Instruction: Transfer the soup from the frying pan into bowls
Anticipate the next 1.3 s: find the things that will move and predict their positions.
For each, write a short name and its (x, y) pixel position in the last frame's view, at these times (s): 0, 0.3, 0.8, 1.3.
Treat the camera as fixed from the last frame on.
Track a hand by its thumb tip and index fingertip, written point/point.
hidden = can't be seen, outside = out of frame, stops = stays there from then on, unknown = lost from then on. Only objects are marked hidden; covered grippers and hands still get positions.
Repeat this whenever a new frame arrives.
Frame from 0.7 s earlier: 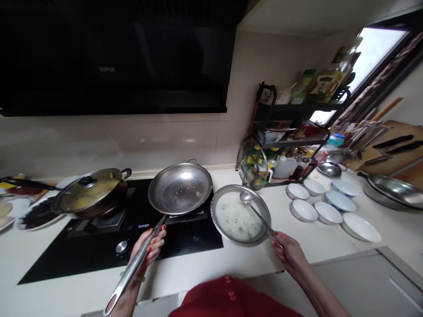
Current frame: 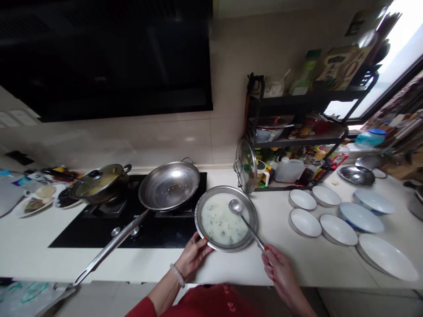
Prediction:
steel ladle: (248, 225) (249, 226) (254, 236) (280, 242)
steel soup basin: (226, 218) (226, 218) (228, 221) (238, 228)
left hand: (208, 240)/(203, 232) (205, 241)/(201, 228) (210, 244)/(204, 228) (224, 259)/(213, 239)
right hand: (262, 246)/(262, 250) (264, 248)/(263, 251) (269, 266)/(269, 267) (299, 272)/(298, 272)

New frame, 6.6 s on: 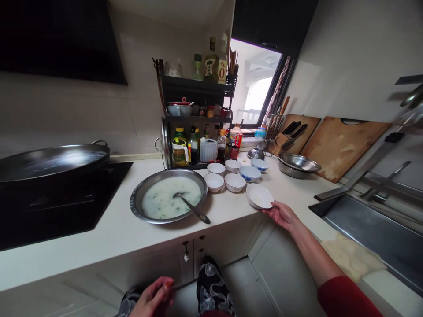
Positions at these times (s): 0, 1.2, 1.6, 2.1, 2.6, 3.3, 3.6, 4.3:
white bowl: (260, 196) (261, 235) (272, 226) (270, 228) (277, 264) (260, 243) (240, 232) (145, 273)
beige cloth: (351, 256) (351, 256) (337, 253) (283, 259) (316, 231) (315, 253) (350, 220) (321, 249)
right hand: (268, 204)/(266, 200) (319, 262)/(320, 237) (321, 241)/(318, 235) (290, 252)/(287, 241) (329, 233)/(326, 223) (331, 246)/(324, 241) (373, 231)/(355, 219) (240, 223)/(235, 204)

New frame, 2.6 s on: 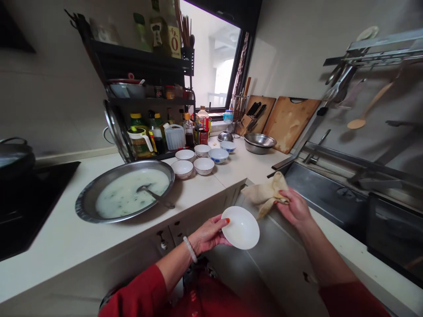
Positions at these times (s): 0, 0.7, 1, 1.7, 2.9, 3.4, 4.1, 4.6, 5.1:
steel ladle: (155, 195) (155, 195) (155, 195) (155, 195) (145, 187) (138, 199) (152, 179) (145, 194) (144, 180)
white bowl: (240, 227) (228, 214) (210, 210) (109, 274) (58, 246) (60, 249) (50, 253) (53, 254) (57, 250)
beige cloth: (267, 194) (265, 211) (291, 180) (254, 191) stops
left hand: (230, 220)/(234, 216) (218, 209)/(220, 209) (199, 207)/(204, 206) (85, 289)/(99, 270) (25, 262)/(38, 250) (29, 267)/(41, 254) (14, 274)/(23, 262) (20, 273)/(32, 258) (24, 268)/(36, 254)
right hand: (276, 193)/(275, 186) (277, 203)/(273, 200) (305, 185)/(295, 179) (207, 202)/(200, 186) (160, 189)/(153, 189) (157, 191)/(151, 194) (157, 177)/(155, 180) (154, 180)/(154, 185) (154, 181)/(147, 183)

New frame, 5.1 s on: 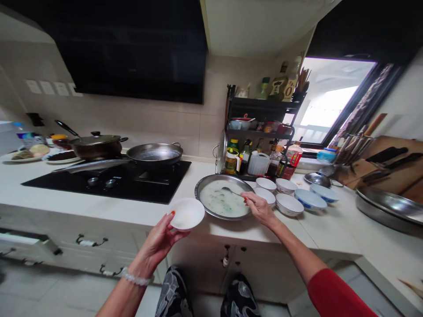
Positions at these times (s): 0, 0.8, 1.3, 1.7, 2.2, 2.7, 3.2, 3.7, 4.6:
steel ladle: (237, 194) (244, 194) (244, 199) (245, 198) (243, 198) (242, 197) (239, 195) (220, 194) (233, 195)
right hand: (247, 199)/(240, 197) (266, 195)/(257, 194) (264, 196)/(257, 197) (268, 191)/(263, 194) (268, 189)/(264, 194) (265, 190)/(262, 192) (264, 186)/(261, 189) (246, 183)/(241, 188) (253, 192)/(248, 194)

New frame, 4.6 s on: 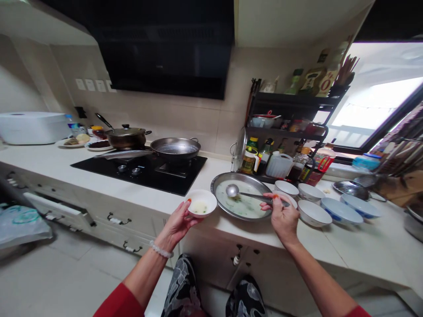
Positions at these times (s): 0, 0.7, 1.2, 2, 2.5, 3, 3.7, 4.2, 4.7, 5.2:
steel ladle: (251, 195) (253, 200) (255, 200) (246, 191) (225, 209) (252, 198) (253, 199) (254, 197) (253, 193) (235, 196)
right hand: (275, 194)/(269, 196) (279, 194)/(273, 198) (280, 193)/(276, 198) (274, 183)/(269, 188) (250, 232)/(238, 226) (272, 195)/(266, 196) (276, 191)/(274, 195) (278, 189)/(275, 193) (280, 185)/(276, 189) (264, 188)/(258, 192)

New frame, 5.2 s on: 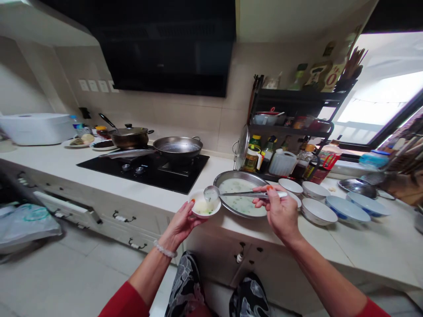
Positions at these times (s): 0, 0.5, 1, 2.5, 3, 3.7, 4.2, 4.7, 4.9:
steel ladle: (238, 194) (239, 201) (254, 197) (258, 194) (250, 188) (238, 202) (254, 200) (259, 200) (261, 199)
right hand: (268, 186)/(261, 190) (268, 206)/(259, 204) (277, 194)/(271, 197) (284, 188)/(281, 193) (279, 179)/(277, 185) (265, 213)/(256, 211) (275, 199)/(269, 200) (285, 194)/(281, 198) (286, 193)/(282, 197)

